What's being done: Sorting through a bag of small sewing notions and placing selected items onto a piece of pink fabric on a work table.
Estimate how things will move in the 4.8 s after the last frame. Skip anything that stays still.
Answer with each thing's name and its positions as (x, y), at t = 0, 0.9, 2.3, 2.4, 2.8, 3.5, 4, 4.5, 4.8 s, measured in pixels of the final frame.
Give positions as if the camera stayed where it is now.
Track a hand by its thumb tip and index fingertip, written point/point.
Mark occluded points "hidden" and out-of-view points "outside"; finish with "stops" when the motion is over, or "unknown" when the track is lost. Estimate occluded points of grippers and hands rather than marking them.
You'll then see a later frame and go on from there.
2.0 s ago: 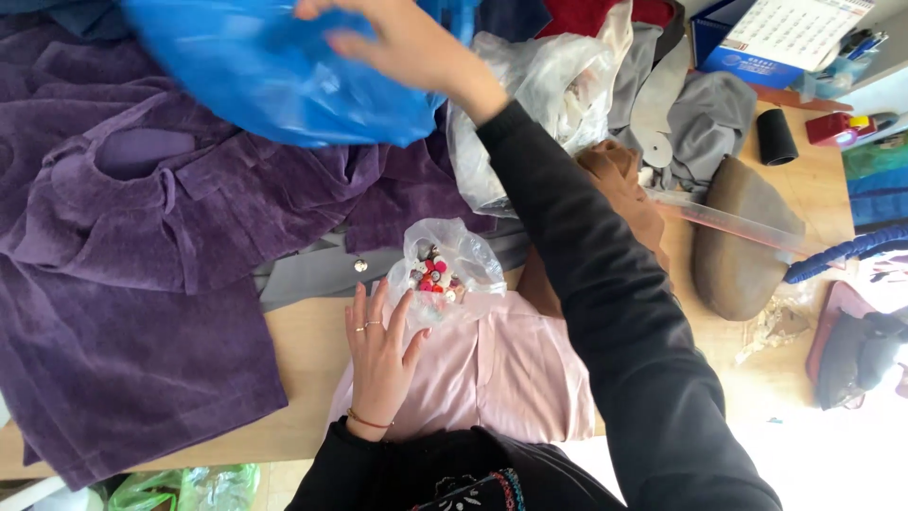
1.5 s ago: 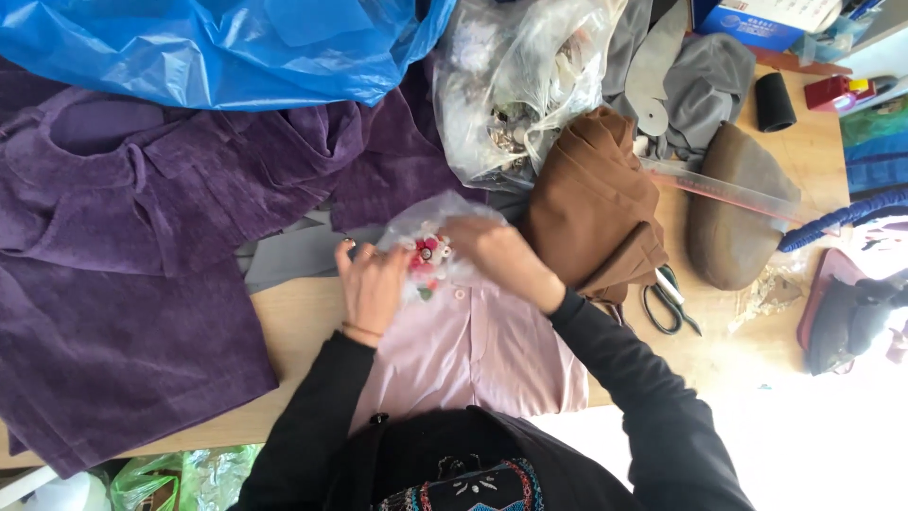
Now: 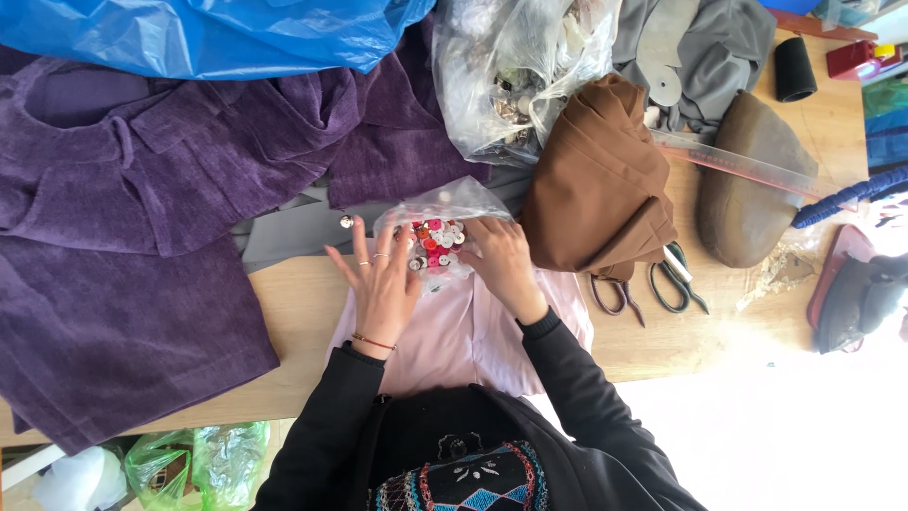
small clear plastic bag of colorful buttons: (437, 236) (450, 249) (449, 253) (448, 253) (451, 251) (463, 242) stops
small brown button: hidden hidden hidden hidden hidden (471, 258) (598, 199) (590, 197) (586, 202)
left hand: (410, 276)/(405, 230) (434, 305)/(425, 240) (433, 311)/(420, 290) (433, 312)/(418, 293) (433, 278)/(432, 265) (474, 260)/(468, 264) (506, 279)/(508, 256) (500, 289)/(502, 274) (500, 291)/(502, 276)
right hand: (461, 257)/(463, 225) (459, 294)/(463, 267) (473, 266)/(477, 263) (472, 265)/(477, 263) (470, 268)/(475, 266) (469, 272)/(472, 256) (597, 203)/(605, 194) (590, 203)/(600, 190) (590, 206)/(600, 193)

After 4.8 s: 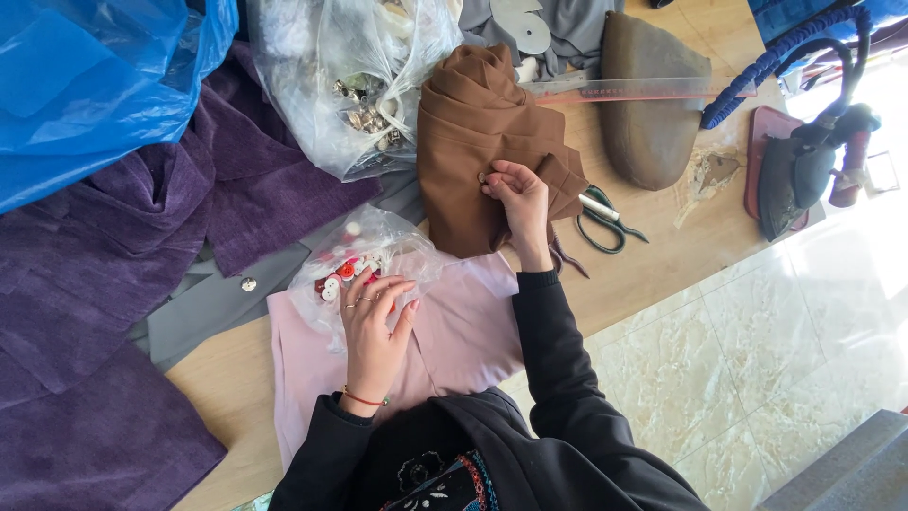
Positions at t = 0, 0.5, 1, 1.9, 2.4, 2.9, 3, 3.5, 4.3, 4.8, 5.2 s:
small brown button: (484, 177) (484, 181) (484, 183) hidden hidden hidden hidden hidden (473, 209) stops
small dark button: hidden hidden hidden hidden hidden hidden hidden hidden (445, 232) (454, 209) (451, 209)
left hand: (415, 301)/(412, 285) (416, 303)/(413, 288) (417, 307)/(414, 293) (355, 273)/(357, 245) (356, 292)/(342, 272) (359, 280)/(336, 261) (348, 275)/(326, 268) (345, 243)/(337, 241) (441, 236)/(443, 225) (453, 214)/(457, 205) (451, 216)/(454, 205)
right hand: (488, 180)/(494, 164) (481, 185)/(493, 172) (480, 186)/(492, 175) (361, 296)/(360, 285) (403, 250)/(405, 245) (375, 280)/(372, 274) (381, 270)/(382, 264) (387, 265)/(395, 259) (478, 207)/(478, 207) stops

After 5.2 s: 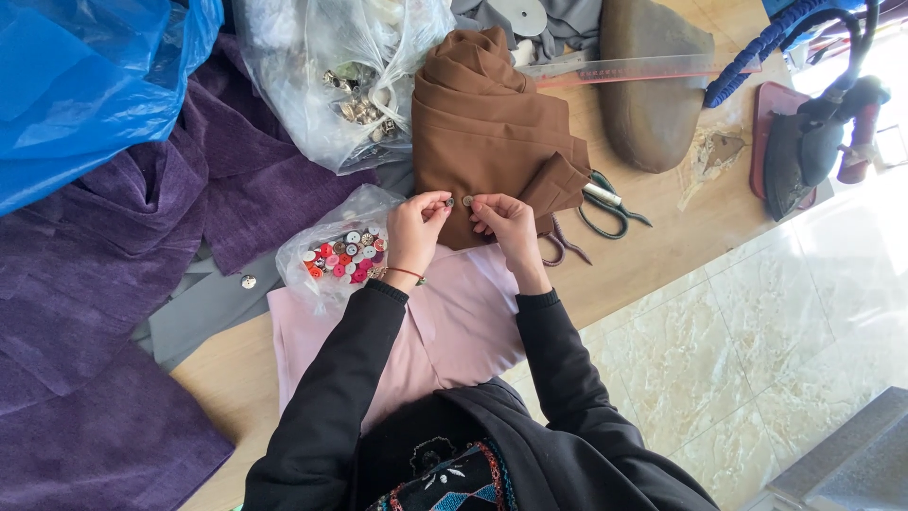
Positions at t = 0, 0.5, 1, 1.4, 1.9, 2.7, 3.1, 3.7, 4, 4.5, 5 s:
small brown button: (468, 200) (466, 202) (467, 198) hidden hidden hidden hidden hidden (497, 203) stops
small dark button: (448, 202) (445, 201) (418, 241) hidden hidden hidden hidden hidden hidden hidden hidden
left hand: (448, 209)/(451, 197) (443, 207)/(449, 194) (414, 245)/(416, 236) (333, 263)/(334, 252) (357, 291)/(355, 289) (359, 291)/(358, 286) (363, 289)/(363, 285) (380, 287)/(380, 281) stops
right hand: (471, 204)/(472, 200) (469, 205)/(471, 201) (472, 202)/(474, 200) (448, 227)/(443, 225) (372, 252)/(356, 245) (470, 167)/(474, 164) (539, 164)/(538, 152) (507, 222)/(508, 214) (507, 214)/(503, 193) (505, 212)/(504, 195) (509, 207)/(517, 193)

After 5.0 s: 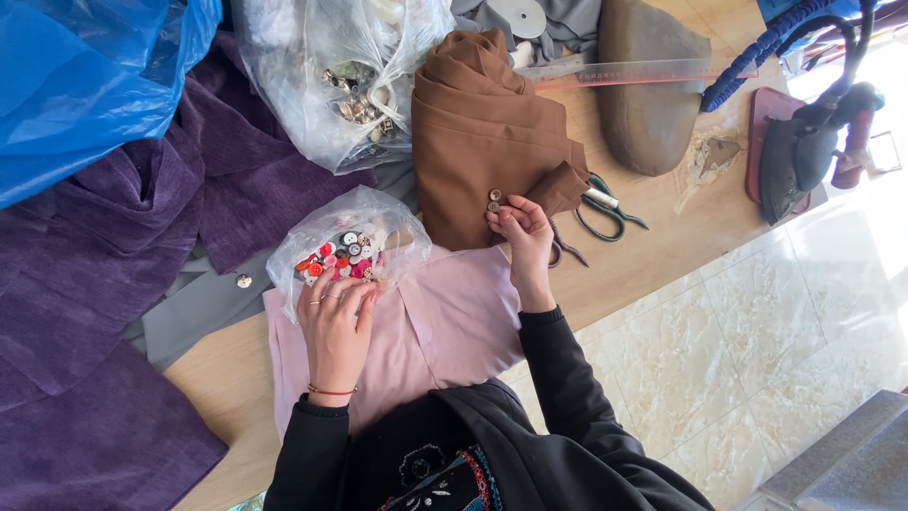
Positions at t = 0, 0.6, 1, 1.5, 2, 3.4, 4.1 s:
small clear plastic bag of colorful buttons: (348, 250) (348, 250) (348, 250) (348, 250) (348, 250) (363, 268) (371, 257)
small brown button: (492, 206) (492, 213) (487, 201) hidden hidden (577, 173) (577, 173)
small brown button: (495, 194) (495, 194) (488, 196) hidden hidden (574, 166) (574, 166)
left hand: (373, 295)/(374, 288) (357, 293)/(361, 281) (352, 297)/(356, 287) (342, 298)/(347, 289) (346, 301)/(351, 293) (361, 316)/(338, 284) (313, 295)/(276, 272)
right hand: (503, 211)/(511, 197) (500, 211)/(510, 196) (485, 204)/(496, 191) (542, 175)/(549, 170) (603, 156)/(605, 156) (393, 296)/(380, 281) (396, 257)/(401, 236)

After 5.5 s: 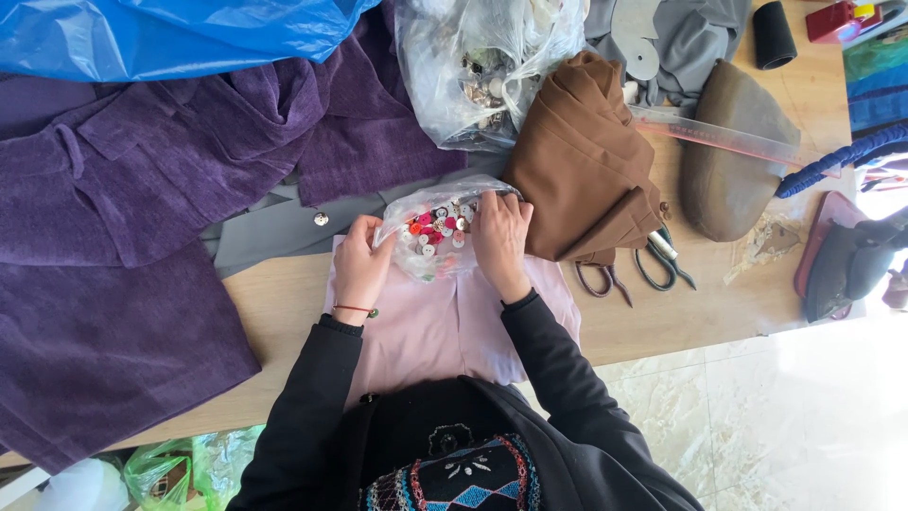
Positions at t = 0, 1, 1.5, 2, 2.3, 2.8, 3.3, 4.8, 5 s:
left hand: (393, 234)/(383, 229) (392, 246)/(378, 223) (402, 248)/(384, 216) (403, 232)/(384, 207) (403, 230)/(383, 206) (401, 228)/(381, 205) (416, 281)/(395, 206) (389, 249)/(376, 210) (393, 253)/(379, 216)
right hand: (480, 216)/(482, 210) (459, 241)/(450, 236) (421, 258)/(414, 247) (462, 230)/(451, 227) (469, 231)/(459, 231) (471, 234)/(462, 233) (453, 284)/(451, 231) (418, 260)/(409, 243) (410, 263)/(408, 248)

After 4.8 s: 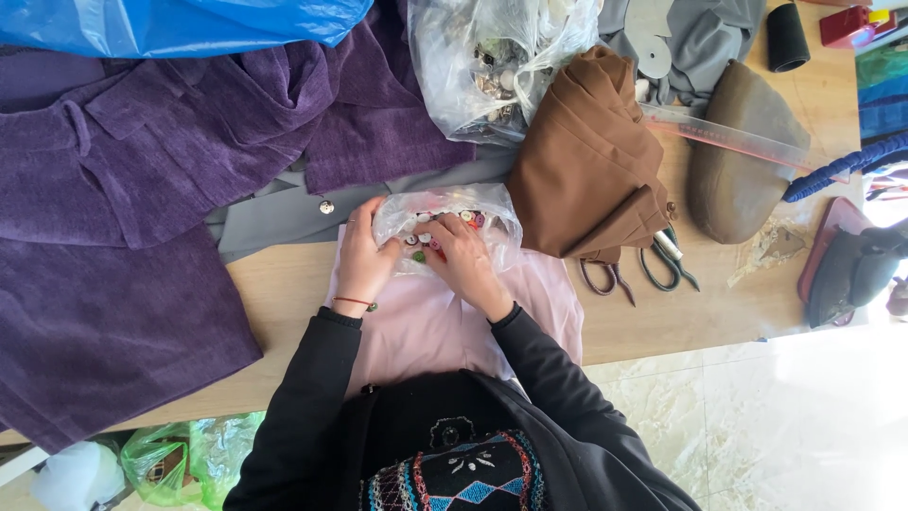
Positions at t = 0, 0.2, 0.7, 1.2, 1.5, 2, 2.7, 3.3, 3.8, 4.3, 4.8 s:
small clear plastic bag of colorful buttons: (445, 227) (445, 226) (446, 228) (441, 224) (440, 223) (437, 224) (413, 225) (354, 340) (345, 321) (228, 282) (213, 292)
left hand: (395, 240)/(383, 199) (399, 243)/(386, 205) (402, 250)/(386, 209) (383, 233)/(367, 228) (378, 218)/(382, 219) (385, 240)/(370, 182) (343, 210)/(350, 196) (305, 380)/(325, 376) (279, 346)/(292, 348) (162, 303)/(157, 293) (132, 324)/(105, 321)
right hand: (424, 251)/(415, 233) (415, 253)/(414, 238) (422, 242)/(422, 238) (484, 244)/(482, 224) (465, 247)/(455, 231) (454, 237)/(457, 232) (513, 242)/(516, 234) (392, 384)/(381, 352) (394, 241)/(374, 231) (336, 222)/(322, 202) (473, 133)/(472, 131)

